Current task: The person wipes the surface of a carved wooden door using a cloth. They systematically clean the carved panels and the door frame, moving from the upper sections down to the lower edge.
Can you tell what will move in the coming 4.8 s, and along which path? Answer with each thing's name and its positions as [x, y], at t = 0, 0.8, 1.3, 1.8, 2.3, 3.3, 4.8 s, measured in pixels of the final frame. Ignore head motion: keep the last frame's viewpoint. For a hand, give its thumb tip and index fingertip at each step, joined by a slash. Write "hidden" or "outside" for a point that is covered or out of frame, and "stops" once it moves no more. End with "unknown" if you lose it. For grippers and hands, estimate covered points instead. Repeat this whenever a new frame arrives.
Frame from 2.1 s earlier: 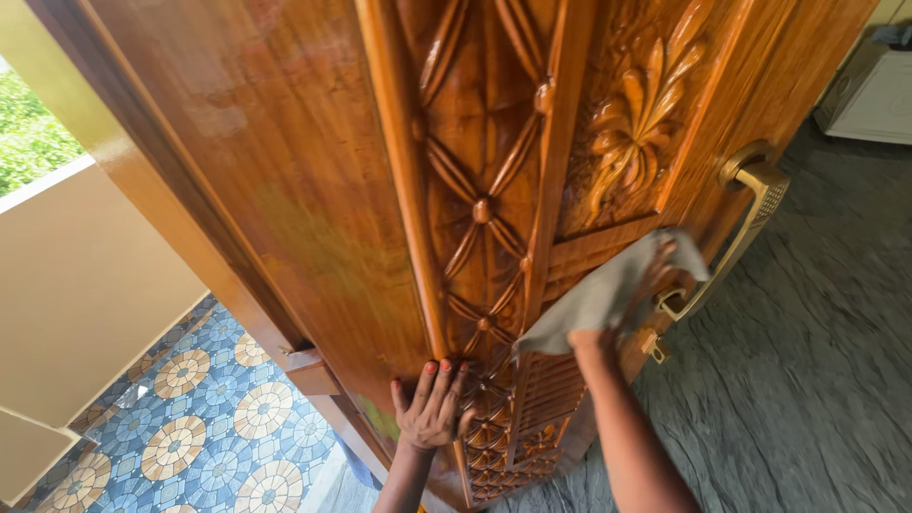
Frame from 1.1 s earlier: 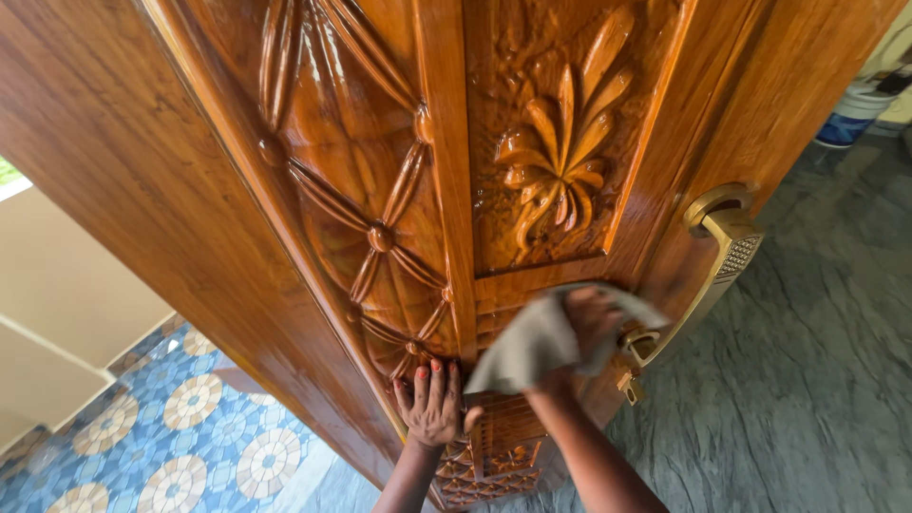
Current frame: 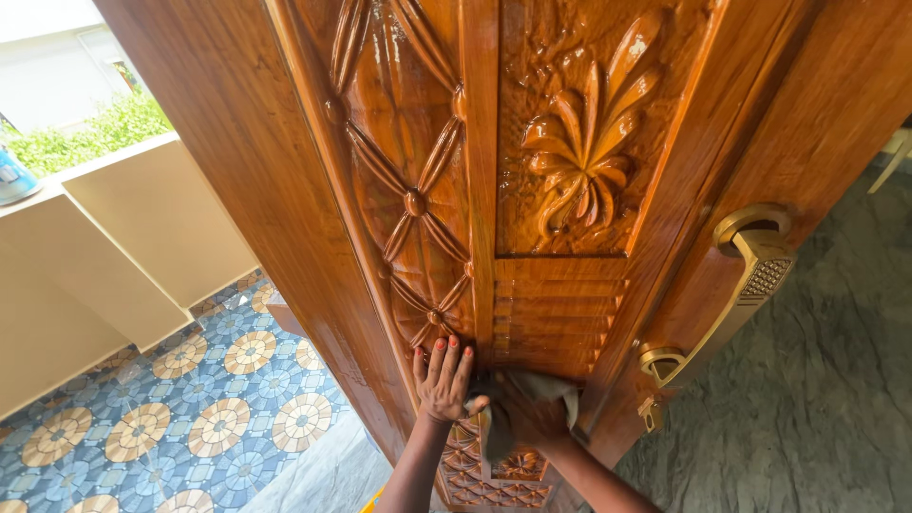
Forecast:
grey cleaning cloth: [524, 409] [538, 382] [531, 354] [633, 343] [610, 410] [564, 313] [463, 292]
left hand: [486, 395]/[467, 344] [479, 369]/[482, 338] [480, 376]/[465, 338] [491, 379]/[481, 345] [495, 378]/[485, 345] [473, 396]/[473, 357] [424, 395]/[396, 347]
right hand: [490, 407]/[491, 383] [505, 389]/[502, 354] [486, 357]/[485, 321] [610, 314]/[673, 291] [577, 384]/[619, 356] [516, 299]/[548, 267] [416, 301]/[461, 242]

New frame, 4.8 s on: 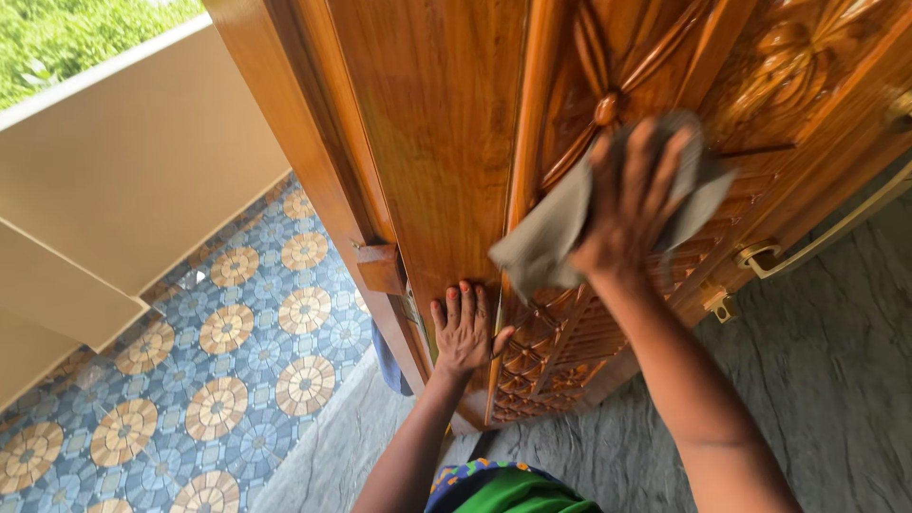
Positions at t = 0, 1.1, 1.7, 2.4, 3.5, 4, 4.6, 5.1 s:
grey cleaning cloth: [610, 207] [518, 354] [629, 260] [638, 246] [718, 256] [610, 286] [728, 251] [601, 321]
left hand: [512, 326]/[476, 285] [512, 335]/[495, 294] [506, 327]/[493, 292] [497, 319]/[482, 294] [573, 304]/[555, 279] [557, 310]/[545, 275] [583, 311]/[564, 273] [575, 311]/[560, 278]
right hand: [545, 226]/[603, 151] [492, 337]/[495, 318] [585, 247]/[609, 222] [595, 239]/[643, 188] [678, 246]/[719, 212] [576, 278]/[593, 245] [672, 269]/[714, 217] [569, 332]/[570, 299]

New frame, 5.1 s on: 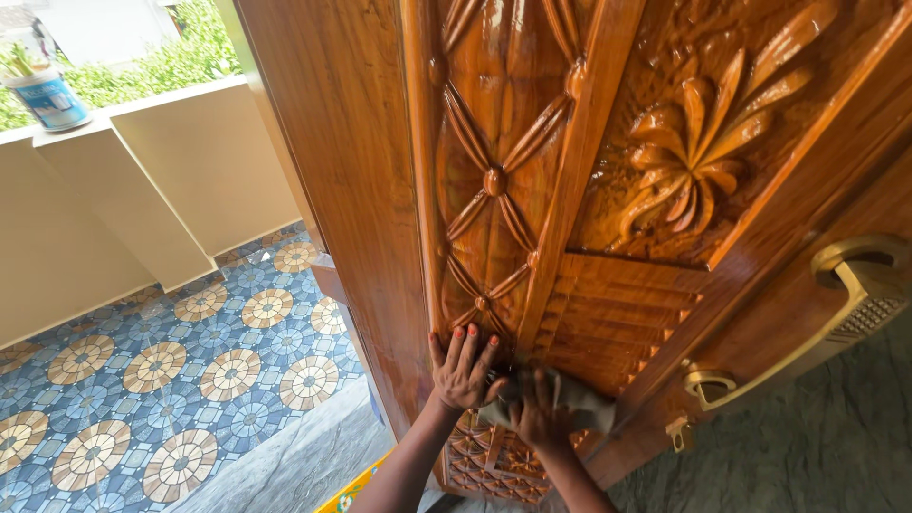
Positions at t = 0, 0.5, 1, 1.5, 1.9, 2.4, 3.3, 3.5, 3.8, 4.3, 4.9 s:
grey cleaning cloth: [549, 403] [569, 359] [589, 375] [559, 386] [561, 382] [642, 365] [547, 382] [494, 376] [475, 387] [443, 322] [428, 404]
left hand: [499, 374]/[492, 335] [505, 372]/[496, 331] [505, 369]/[495, 330] [504, 371]/[492, 332] [506, 373]/[495, 330] [504, 371]/[493, 330] [512, 449]/[497, 410] [521, 472]/[497, 418] [486, 433]/[449, 383] [461, 326]/[442, 289] [461, 397]/[414, 370]
right hand: [513, 404]/[524, 370] [525, 361]/[552, 322] [548, 385]/[590, 335] [522, 380]/[547, 351] [534, 359]/[545, 350] [604, 352]/[666, 334] [510, 385]/[525, 355] [467, 385]/[458, 351] [455, 401]/[444, 363] [462, 355]/[469, 321] [517, 381]/[522, 351]

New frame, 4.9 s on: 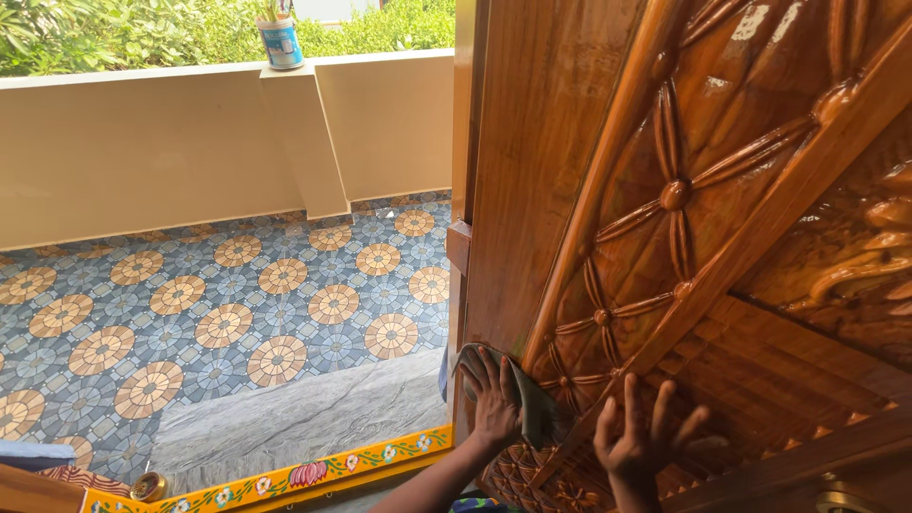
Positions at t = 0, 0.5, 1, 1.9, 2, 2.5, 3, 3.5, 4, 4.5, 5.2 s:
grey cleaning cloth: [502, 390] [551, 260] [552, 383] [592, 324] [581, 352] [561, 389] [557, 248] [493, 386] [587, 324] [637, 328] [551, 415]
left hand: [536, 398]/[500, 353] [627, 281]/[585, 204] [581, 406]/[592, 380] [642, 352]/[655, 297] [627, 391]/[639, 348] [612, 422]/[623, 393] [598, 249]/[575, 188] [519, 381]/[499, 348] [648, 361]/[654, 309] [707, 354]/[707, 292] [588, 445]/[598, 425]
right hand: [607, 406]/[624, 378] [602, 414]/[626, 382] [581, 422]/[624, 376] [599, 438]/[631, 406] [603, 441]/[626, 410] [609, 442]/[627, 399] [608, 435]/[626, 394] [605, 430]/[621, 392] [608, 436]/[623, 398] [613, 449]/[632, 419] [608, 436]/[613, 401]

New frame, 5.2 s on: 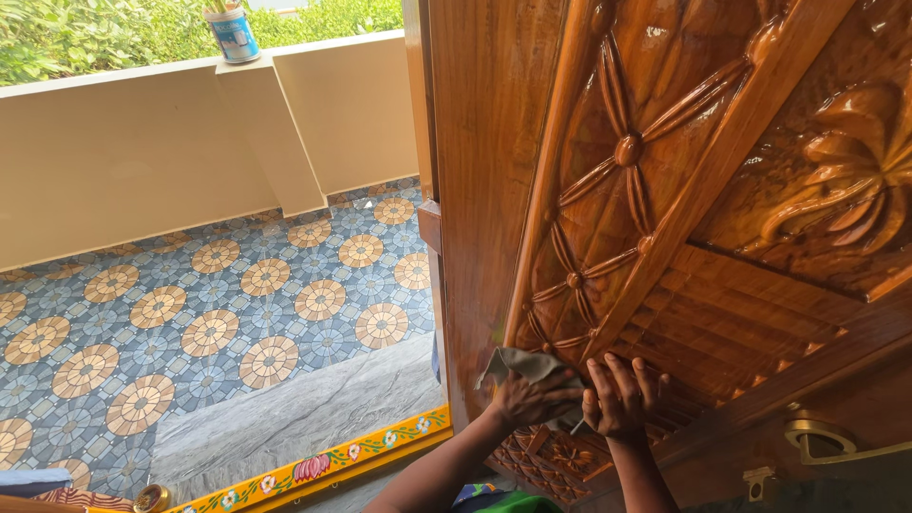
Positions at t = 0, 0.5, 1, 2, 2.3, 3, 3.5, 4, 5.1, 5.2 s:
grey cleaning cloth: [534, 383] [569, 247] [538, 346] [534, 219] [509, 285] [536, 355] [556, 323] [592, 236] [484, 378] [494, 363]
left hand: [572, 408]/[580, 387] [620, 279]/[623, 208] [583, 361]/[596, 331] [589, 227]/[555, 168] [556, 307]/[530, 246] [571, 402]/[585, 356] [556, 351]/[573, 315] [465, 271]/[446, 227] [444, 302]/[456, 252] [443, 304]/[458, 253]
right hand: [587, 395]/[590, 362] [592, 377]/[592, 352] [583, 375]/[614, 348] [585, 386]/[600, 348] [582, 386]/[598, 351] [581, 396]/[600, 371] [538, 386]/[571, 342] [518, 258]/[594, 222] [458, 369]/[483, 349] [466, 350]/[493, 330]

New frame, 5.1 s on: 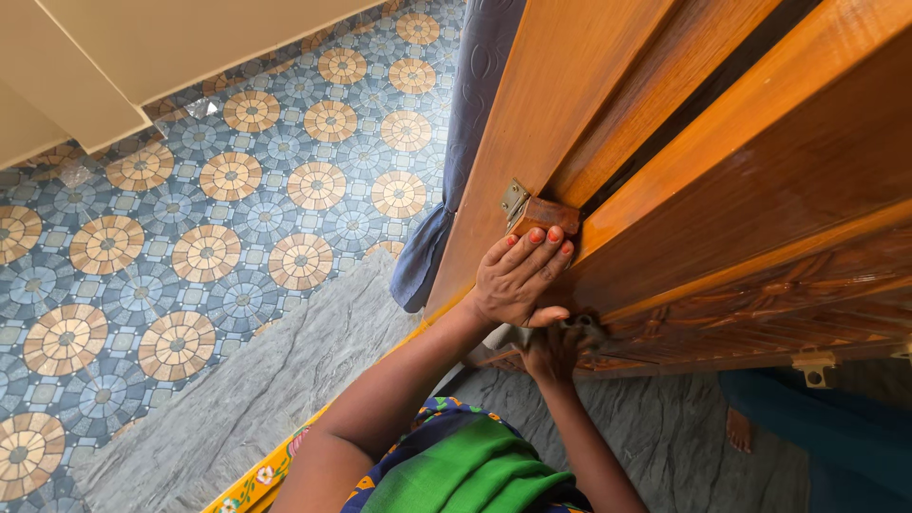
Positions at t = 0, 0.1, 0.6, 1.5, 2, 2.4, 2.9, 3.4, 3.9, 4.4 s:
grey cleaning cloth: [549, 333] [571, 323] [723, 203] [793, 290] [832, 282] [613, 337] [623, 334] [625, 281] [560, 301] [749, 213]
left hand: [572, 309]/[570, 244] [571, 311]/[571, 243] [568, 317]/[556, 249] [581, 288]/[579, 242] [585, 317]/[566, 268] [583, 313]/[567, 276] [578, 306]/[570, 271] [567, 378]/[556, 334] [575, 363]/[570, 313] [694, 235]/[719, 177]
right hand: [512, 330]/[539, 305] [527, 314]/[564, 290] [629, 245]/[789, 175] [645, 328]/[692, 302] [743, 316]/[901, 262] [572, 344]/[609, 319] [581, 340]/[627, 317] [583, 275]/[612, 260] [553, 316]/[567, 298] [695, 250]/[783, 206]

